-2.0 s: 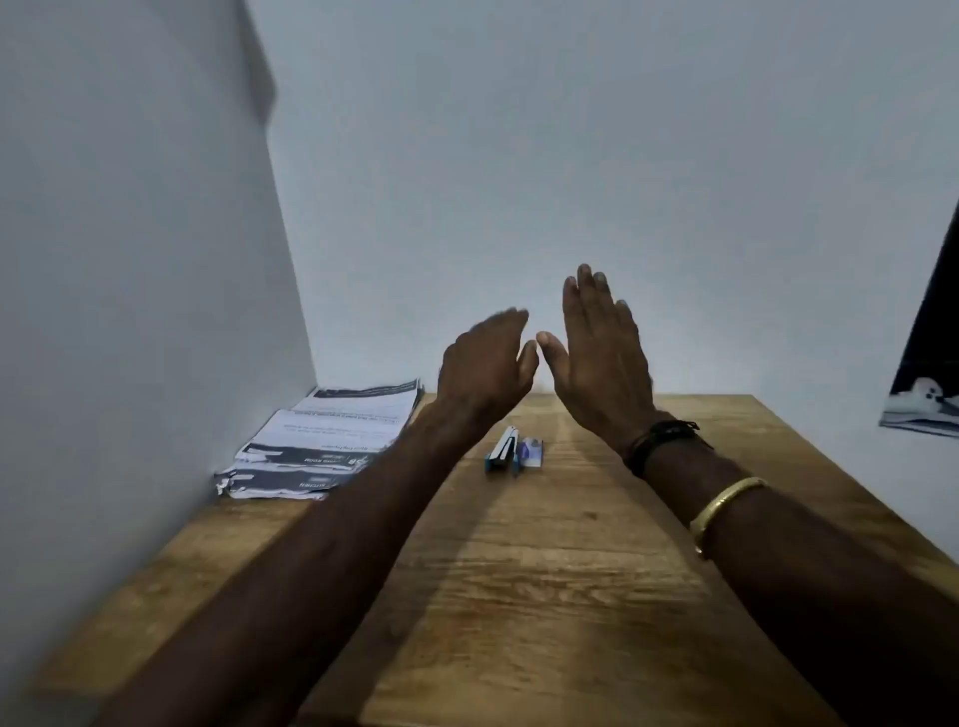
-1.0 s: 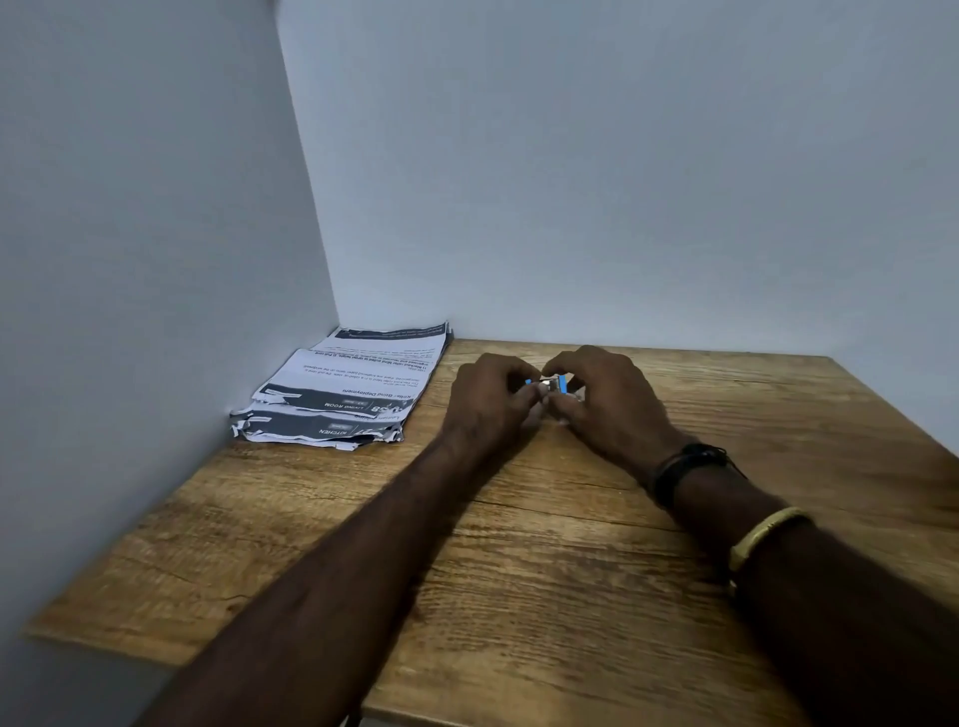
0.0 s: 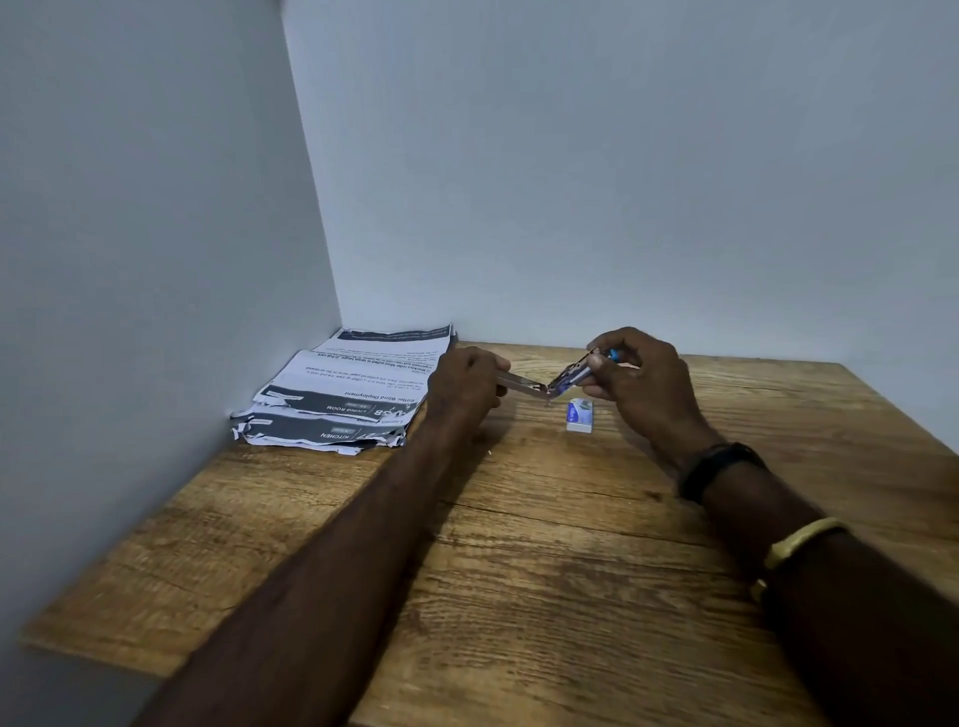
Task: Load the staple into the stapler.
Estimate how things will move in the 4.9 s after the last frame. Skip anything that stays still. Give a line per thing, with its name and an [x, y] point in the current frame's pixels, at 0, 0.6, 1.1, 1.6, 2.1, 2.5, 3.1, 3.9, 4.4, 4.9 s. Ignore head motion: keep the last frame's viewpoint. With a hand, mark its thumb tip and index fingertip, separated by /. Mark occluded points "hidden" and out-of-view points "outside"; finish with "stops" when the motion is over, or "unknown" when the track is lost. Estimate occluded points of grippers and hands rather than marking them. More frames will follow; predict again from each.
small metal stapler with blue tips: [548, 390] [576, 381] [583, 384] [577, 388] [575, 395] [569, 396] [574, 387] [581, 385] [585, 390] [580, 401]
left hand: [483, 363]/[508, 369] [570, 366]/[565, 394] [582, 362]/[571, 393] [585, 361]/[568, 392] [575, 379]/[566, 398] [564, 373]/[558, 376] [559, 404]/[552, 382] [567, 400]/[556, 379] [567, 400]/[566, 384] [578, 413]/[570, 395]
right hand: [596, 361]/[593, 355] [600, 371]/[587, 364] [598, 374]/[585, 367] [591, 386]/[582, 373] [588, 391]/[581, 380] [596, 392]/[585, 383] [612, 377]/[604, 376] [611, 384]/[585, 380] [617, 384]/[594, 383] [604, 391]/[590, 395]

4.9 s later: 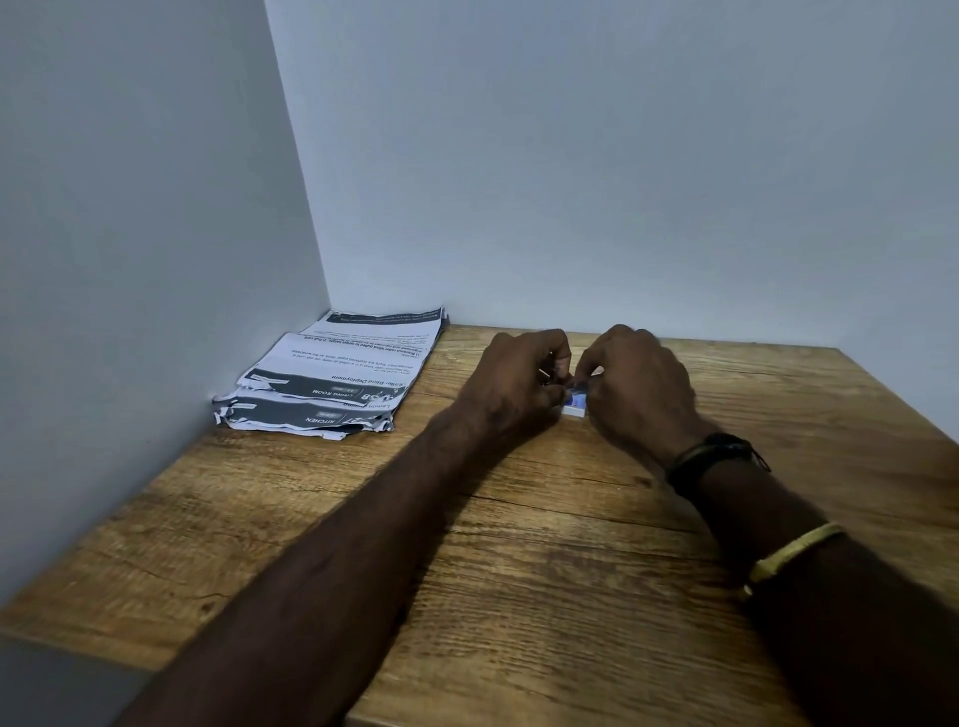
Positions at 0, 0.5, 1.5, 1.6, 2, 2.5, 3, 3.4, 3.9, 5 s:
small metal stapler with blue tips: [569, 385] [567, 389] [535, 379] [534, 382] [533, 380] [531, 380] [541, 377] [536, 379] [529, 383] [521, 386]
small blue and white staple box: [575, 402] [575, 402] [575, 402] [575, 402] [575, 402] [567, 405] [584, 367] [575, 342] [557, 345] [548, 351]
left hand: [568, 397]/[560, 379] [563, 399]/[559, 379] [527, 396]/[519, 373] [528, 399]/[518, 377] [528, 391]/[521, 370] [524, 389]/[513, 373] [539, 359]/[526, 340] [559, 335]/[550, 348] [556, 351]/[535, 353] [530, 349]/[527, 353]
right hand: [595, 375]/[580, 380] [574, 379]/[585, 401] [544, 395]/[556, 402] [542, 412]/[555, 415] [541, 426]/[550, 426] [563, 389]/[563, 382] [563, 375]/[575, 356] [555, 359]/[572, 329] [561, 364]/[574, 332] [587, 357]/[576, 350]

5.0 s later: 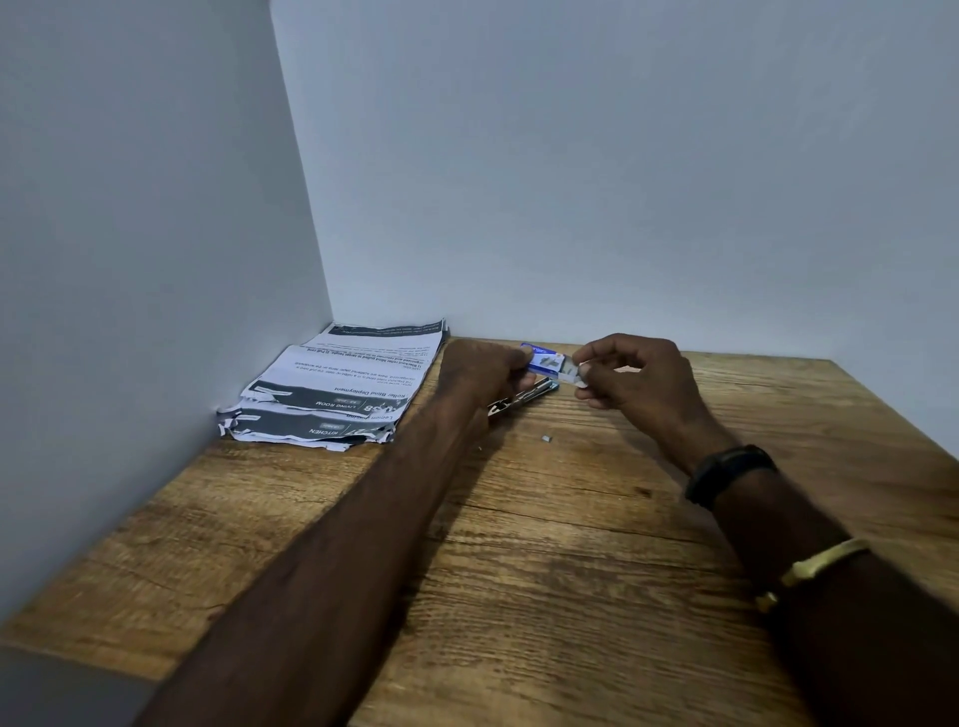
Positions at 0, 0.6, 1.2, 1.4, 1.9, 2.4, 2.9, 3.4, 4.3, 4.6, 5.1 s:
small metal stapler with blue tips: [523, 397] [524, 398] [518, 400] [519, 400] [519, 400] [517, 402] [515, 404] [524, 398] [539, 390] [544, 388] [535, 391]
small blue and white staple box: [550, 363] [550, 366] [534, 359] [533, 359] [535, 358] [556, 375] [562, 377] [551, 363] [566, 377] [589, 385] [595, 416]
short strip of staples: [545, 438] [545, 438] [545, 438] [545, 438] [549, 439] [580, 364] hidden hidden hidden hidden hidden
short strip of staples: hidden [576, 371] [571, 434] stops
left hand: [531, 360]/[529, 365] [533, 364]/[529, 367] [514, 358]/[511, 358] [513, 357]/[509, 357] [515, 356]/[509, 357] [540, 368]/[535, 372] [547, 370]/[547, 371] [535, 363]/[529, 365] [559, 369]/[567, 368] [534, 354]/[537, 359] [541, 415]/[518, 382]
right hand: [588, 369]/[577, 362] [584, 375]/[576, 369] [585, 427]/[569, 431] [585, 424]/[566, 422] [550, 436]/[540, 435] [588, 370]/[584, 363] [589, 390]/[582, 380] [602, 388]/[593, 355] [569, 395]/[575, 371] [580, 404]/[597, 390] [591, 418]/[601, 412]

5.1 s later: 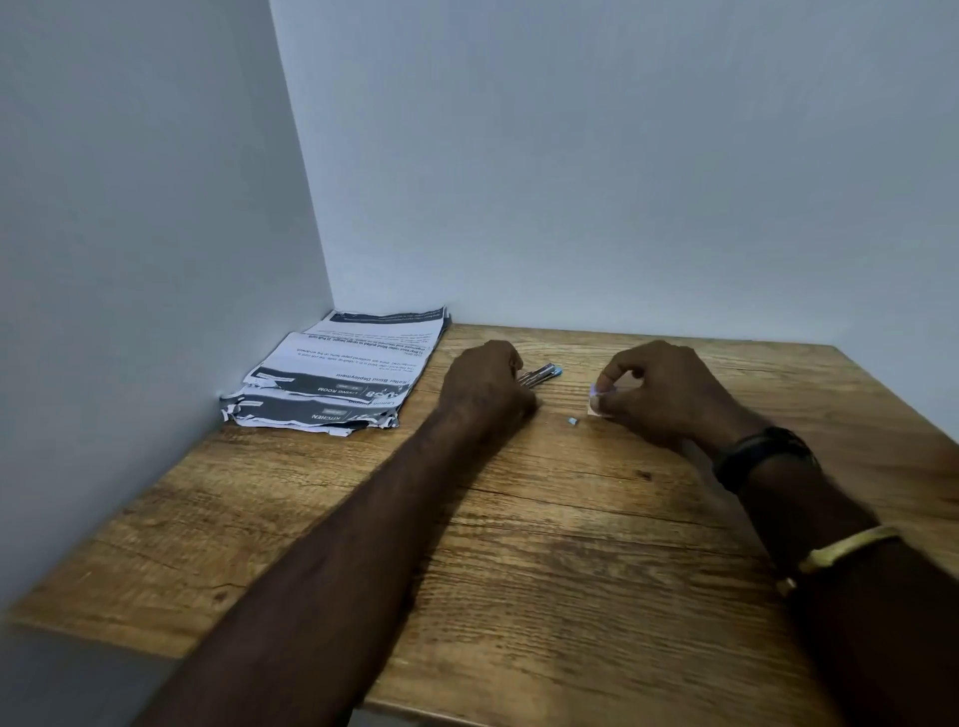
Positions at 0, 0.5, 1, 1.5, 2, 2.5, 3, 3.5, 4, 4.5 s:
small metal stapler with blue tips: [536, 376] [540, 379] [551, 375] [565, 373] [563, 368] [562, 363] [573, 372] [576, 369] [572, 363] [577, 357]
short strip of staples: [572, 421] [568, 409] [578, 370] [586, 364] [585, 364] hidden hidden hidden hidden hidden
left hand: [542, 401]/[519, 368] [521, 388]/[522, 377] [531, 381]/[535, 371] [554, 378]/[559, 365] [554, 374]/[553, 365] [547, 370]/[547, 363] [563, 377]/[566, 366] [571, 373]/[574, 360] [566, 365]/[566, 355] [565, 361]/[564, 349]
right hand: [592, 402]/[602, 397] [569, 407]/[568, 412] [585, 375]/[578, 372] [596, 368]/[592, 364] [598, 374]/[587, 368] [600, 385]/[592, 377] [595, 365]/[591, 358] [595, 367]/[592, 358] [595, 362]/[585, 342] [610, 365]/[597, 350]

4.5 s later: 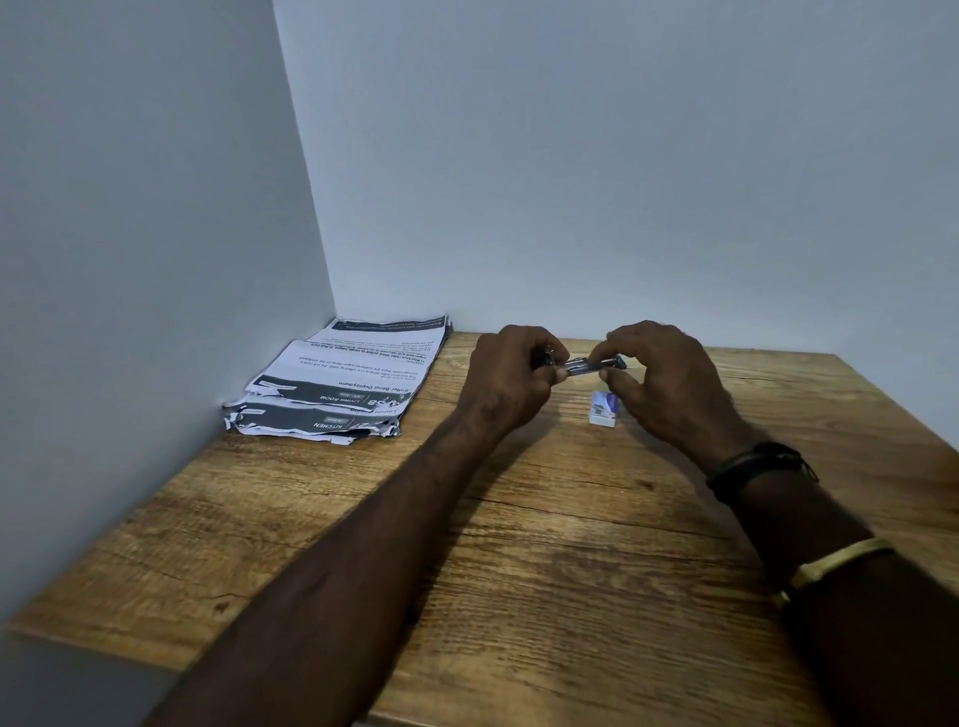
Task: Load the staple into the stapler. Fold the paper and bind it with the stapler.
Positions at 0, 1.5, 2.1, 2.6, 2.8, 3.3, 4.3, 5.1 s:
small metal stapler with blue tips: [578, 366] [560, 371] [536, 366] [562, 383] [563, 389] [572, 388] [559, 424] [559, 424]
printed sheet of paper: [346, 369] [346, 369] [346, 369] [346, 369] [346, 369] [346, 369] [346, 369] [363, 357]
left hand: [566, 370]/[565, 358] [560, 390]/[554, 357] [545, 366]/[515, 348] [565, 329]/[564, 368] [555, 351]/[559, 376] [552, 352]/[555, 373] [497, 345]/[495, 349] [372, 372]/[380, 344]
right hand: [611, 374]/[598, 359] [593, 390]/[583, 345] [552, 376]/[554, 361] [565, 370]/[556, 358] [563, 377]/[551, 370] [560, 385]/[566, 374] [516, 355]/[510, 367] [417, 354]/[434, 347]

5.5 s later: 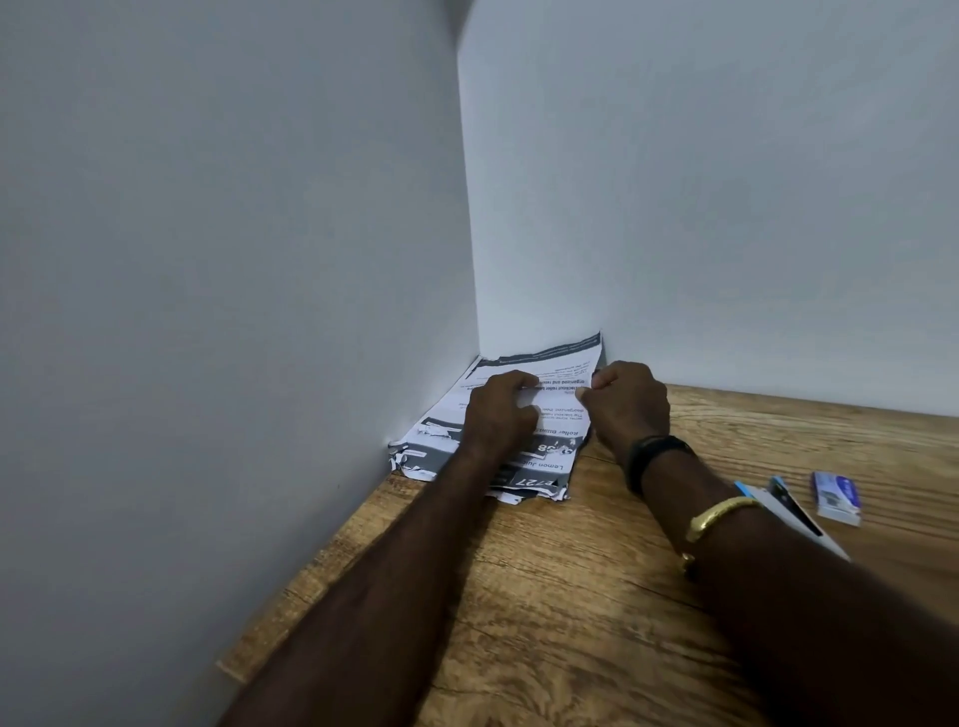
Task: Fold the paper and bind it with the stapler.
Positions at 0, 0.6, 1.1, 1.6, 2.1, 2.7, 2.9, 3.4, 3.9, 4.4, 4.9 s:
small metal stapler with blue tips: [793, 516] [793, 516] [793, 516] [793, 516] [793, 516] [776, 509] [797, 462] [894, 329] [811, 333] [806, 340] [815, 337]
printed sheet of paper: [532, 396] [557, 380] [632, 350] [831, 359] [816, 416] [776, 410] [769, 409] [823, 433] [859, 466] [875, 467] [862, 474]
left hand: [530, 413]/[533, 383] [542, 378]/[546, 333] [616, 321]/[625, 314] [665, 350]/[673, 339] [702, 412]/[701, 376] [676, 401]/[670, 365] [682, 398]/[673, 370] [715, 380]/[720, 349] [717, 387]/[737, 368] [747, 387]/[750, 374] [737, 386]/[743, 378]
right hand: [574, 389]/[586, 387] [598, 366]/[589, 344] [681, 337]/[676, 331] [903, 400]/[904, 370] [951, 467]/[905, 432] [775, 531]/[814, 515] [801, 489]/[824, 480] [873, 328]/[866, 317] [796, 343]/[792, 293] [792, 347]/[785, 333] [803, 341]/[799, 320]

